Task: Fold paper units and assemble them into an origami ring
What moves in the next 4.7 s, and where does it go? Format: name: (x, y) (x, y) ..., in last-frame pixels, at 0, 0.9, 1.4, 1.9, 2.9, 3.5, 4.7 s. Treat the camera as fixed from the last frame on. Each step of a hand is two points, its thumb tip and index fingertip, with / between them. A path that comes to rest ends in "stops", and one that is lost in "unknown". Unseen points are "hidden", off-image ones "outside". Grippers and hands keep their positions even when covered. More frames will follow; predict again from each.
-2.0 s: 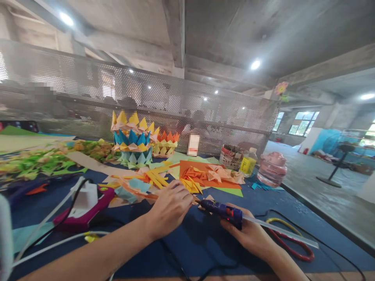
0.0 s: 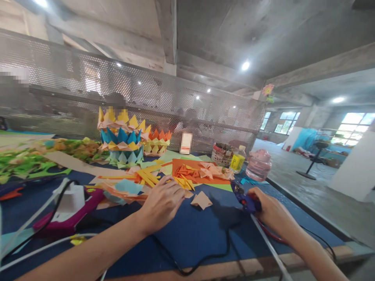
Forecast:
dark blue hot glue gun: (246, 199) (278, 203) (284, 205) stops
folded peach paper unit: (201, 201) (201, 201) (203, 202) (198, 198) (194, 197) (191, 196) (189, 198)
left hand: (186, 194)/(184, 199) (186, 195)/(184, 201) (186, 197)/(182, 204) (184, 198)/(180, 203) (184, 200)/(182, 202) (183, 198)/(181, 200) (180, 198)/(179, 202)
right hand: (253, 207)/(248, 199) (284, 208)/(281, 201) (207, 212)/(205, 191) (201, 201)/(198, 201) (193, 196)/(194, 202) (192, 196)/(192, 202) (189, 201)/(190, 206)

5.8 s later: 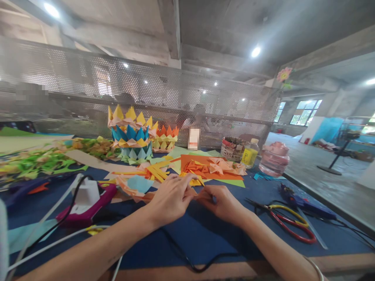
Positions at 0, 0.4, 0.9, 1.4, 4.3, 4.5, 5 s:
dark blue hot glue gun: (308, 203) (308, 203) (308, 203) (308, 203) (306, 188) (279, 200) (243, 222)
folded peach paper unit: (197, 196) hidden hidden hidden (204, 200) (202, 197) (204, 200)
left hand: (190, 194)/(197, 183) (191, 200)/(190, 203) (192, 202)/(191, 207) (191, 199)/(195, 202) (195, 198)/(197, 205) (195, 195)/(196, 203) (196, 199)/(196, 207)
right hand: (200, 199)/(206, 204) (197, 203)/(198, 206) (199, 205)/(198, 208) (197, 203)/(197, 204) (296, 191)/(297, 193) (270, 208)/(263, 206) (238, 232)/(236, 215)

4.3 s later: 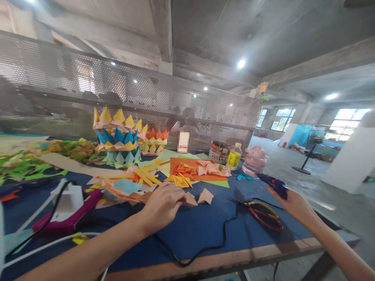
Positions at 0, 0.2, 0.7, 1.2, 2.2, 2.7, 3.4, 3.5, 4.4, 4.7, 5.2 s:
dark blue hot glue gun: (275, 185) (253, 195) (223, 216) (219, 215) (224, 218) (271, 197) (277, 197) (278, 197) (285, 203) stops
chain of peach origami units: (132, 197) (133, 195) (130, 196) (129, 196) (129, 197) (128, 197) (129, 198) (130, 197) (123, 201) stops
folded peach paper unit: (190, 200) (190, 197) (191, 200) (192, 201) (192, 199) (191, 198) (191, 198) (191, 198) (184, 194) stops
folded peach paper unit: (206, 197) (206, 197) (206, 197) (206, 197) (206, 197) (206, 197) (206, 197) (206, 197) (193, 186) (192, 189) (191, 192)
left hand: (183, 199)/(184, 204) (183, 196)/(184, 203) (183, 199)/(184, 206) (183, 200)/(186, 206) (182, 198)/(186, 205) (180, 196)/(186, 203) (181, 196)/(185, 203) (182, 196)/(185, 202) (178, 189)/(179, 195) (177, 192)/(177, 196) (180, 192)/(179, 197)
right hand: (269, 188)/(270, 190) (247, 203)/(242, 202) (220, 226)/(219, 212) (215, 224)/(217, 224) (222, 227)/(225, 231) (271, 204)/(269, 197) (272, 198)/(267, 189) (255, 195)/(249, 189) (195, 185)/(196, 192) (193, 188)/(194, 196) (192, 191)/(192, 198)

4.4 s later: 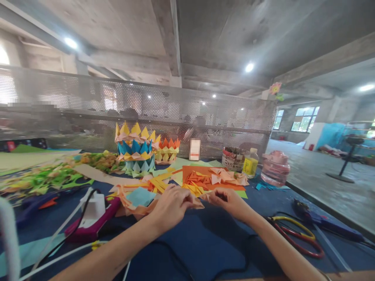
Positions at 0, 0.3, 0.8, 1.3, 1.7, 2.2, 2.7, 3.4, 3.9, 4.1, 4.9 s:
folded peach paper unit: (206, 197) (206, 200) (204, 203) (202, 205) (201, 206) (202, 207) (201, 208) (201, 211) hidden hidden hidden
left hand: (191, 200)/(192, 207) (190, 202)/(191, 207) (193, 203)/(192, 208) (193, 204)/(193, 208) (192, 202)/(190, 207) (192, 202)/(193, 208) (193, 202)/(193, 209) (196, 208)/(203, 197) (193, 211)/(193, 215) (193, 212)/(194, 216) (194, 215)/(194, 219)
right hand: (208, 195)/(211, 204) (207, 199)/(209, 207) (205, 203)/(206, 210) (206, 204)/(205, 208) (205, 207)/(204, 210) (204, 208)/(206, 211) (203, 210)/(202, 210) (202, 212)/(203, 217) (199, 216)/(199, 219) (198, 217)/(203, 223) (199, 218)/(200, 222)

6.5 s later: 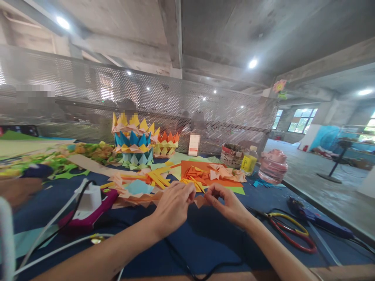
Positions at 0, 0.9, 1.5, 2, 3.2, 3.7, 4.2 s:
chain of peach origami units: (141, 200) (143, 196) (142, 200) (143, 204) (145, 208) (145, 207) (156, 184)
folded peach paper unit: (200, 201) (201, 205) (201, 206) (204, 203) (211, 220) (214, 224) hidden
left hand: (186, 198)/(191, 201) (195, 199)/(203, 204) (192, 210)/(197, 209) (202, 208)/(196, 210) (208, 223)/(205, 223) (206, 227)/(208, 223) (214, 210)/(225, 198)
right hand: (205, 195)/(208, 200) (203, 199)/(205, 203) (203, 200)/(203, 199) (204, 197)/(204, 201) (222, 193)/(222, 194) (145, 192)/(153, 191) (162, 184)/(164, 189)

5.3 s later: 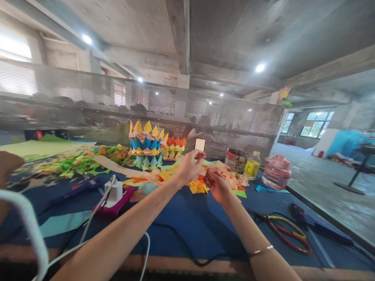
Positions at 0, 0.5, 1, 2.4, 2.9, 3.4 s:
chain of peach origami units: (204, 168) (197, 168) (203, 170) (196, 173) (192, 172) (190, 171)
left hand: (203, 160)/(207, 157) (200, 187)/(202, 188) (181, 173)/(179, 167) (186, 169)/(185, 170) (187, 170)/(187, 170) (186, 172)/(187, 172)
right hand: (208, 167)/(210, 171) (230, 164)/(227, 163) (239, 166)/(236, 166) (226, 166)/(226, 169) unknown

